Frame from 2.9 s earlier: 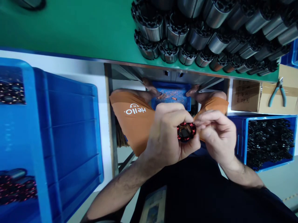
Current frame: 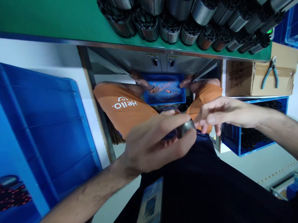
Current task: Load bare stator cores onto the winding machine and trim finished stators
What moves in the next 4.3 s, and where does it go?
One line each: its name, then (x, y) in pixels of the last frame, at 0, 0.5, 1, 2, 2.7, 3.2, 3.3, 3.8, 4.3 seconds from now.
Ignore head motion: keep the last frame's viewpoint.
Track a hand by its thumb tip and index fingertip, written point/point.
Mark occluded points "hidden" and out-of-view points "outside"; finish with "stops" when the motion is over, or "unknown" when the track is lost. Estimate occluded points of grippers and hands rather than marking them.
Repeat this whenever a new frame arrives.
wound stator with red copper coils: (182, 127) (178, 128) (185, 136) outside stops
wound stator with red copper coils: hidden hidden hidden outside (168, 106) (183, 100) (197, 92) (187, 98) (183, 113)
right hand: (205, 126)/(205, 129) (214, 146)/(227, 136) (192, 141)/(204, 142) (186, 146)/(183, 145) (169, 110)/(162, 82) (186, 103)/(184, 90) (200, 93)/(194, 85) (188, 104)/(186, 89) (186, 118)/(182, 105)

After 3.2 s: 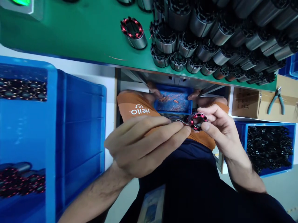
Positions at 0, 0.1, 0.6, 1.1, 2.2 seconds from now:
wound stator with red copper coils: (198, 121) (211, 116) (201, 120) (197, 132) (193, 136)
left hand: (177, 130)/(188, 131) (180, 128)/(183, 129) (193, 122)/(190, 124) (193, 128)/(192, 128) (200, 145)/(196, 121)
right hand: (201, 124)/(199, 112) (214, 118)/(208, 109) (202, 125)/(201, 111) (198, 137)/(195, 124) (194, 143)/(192, 114)

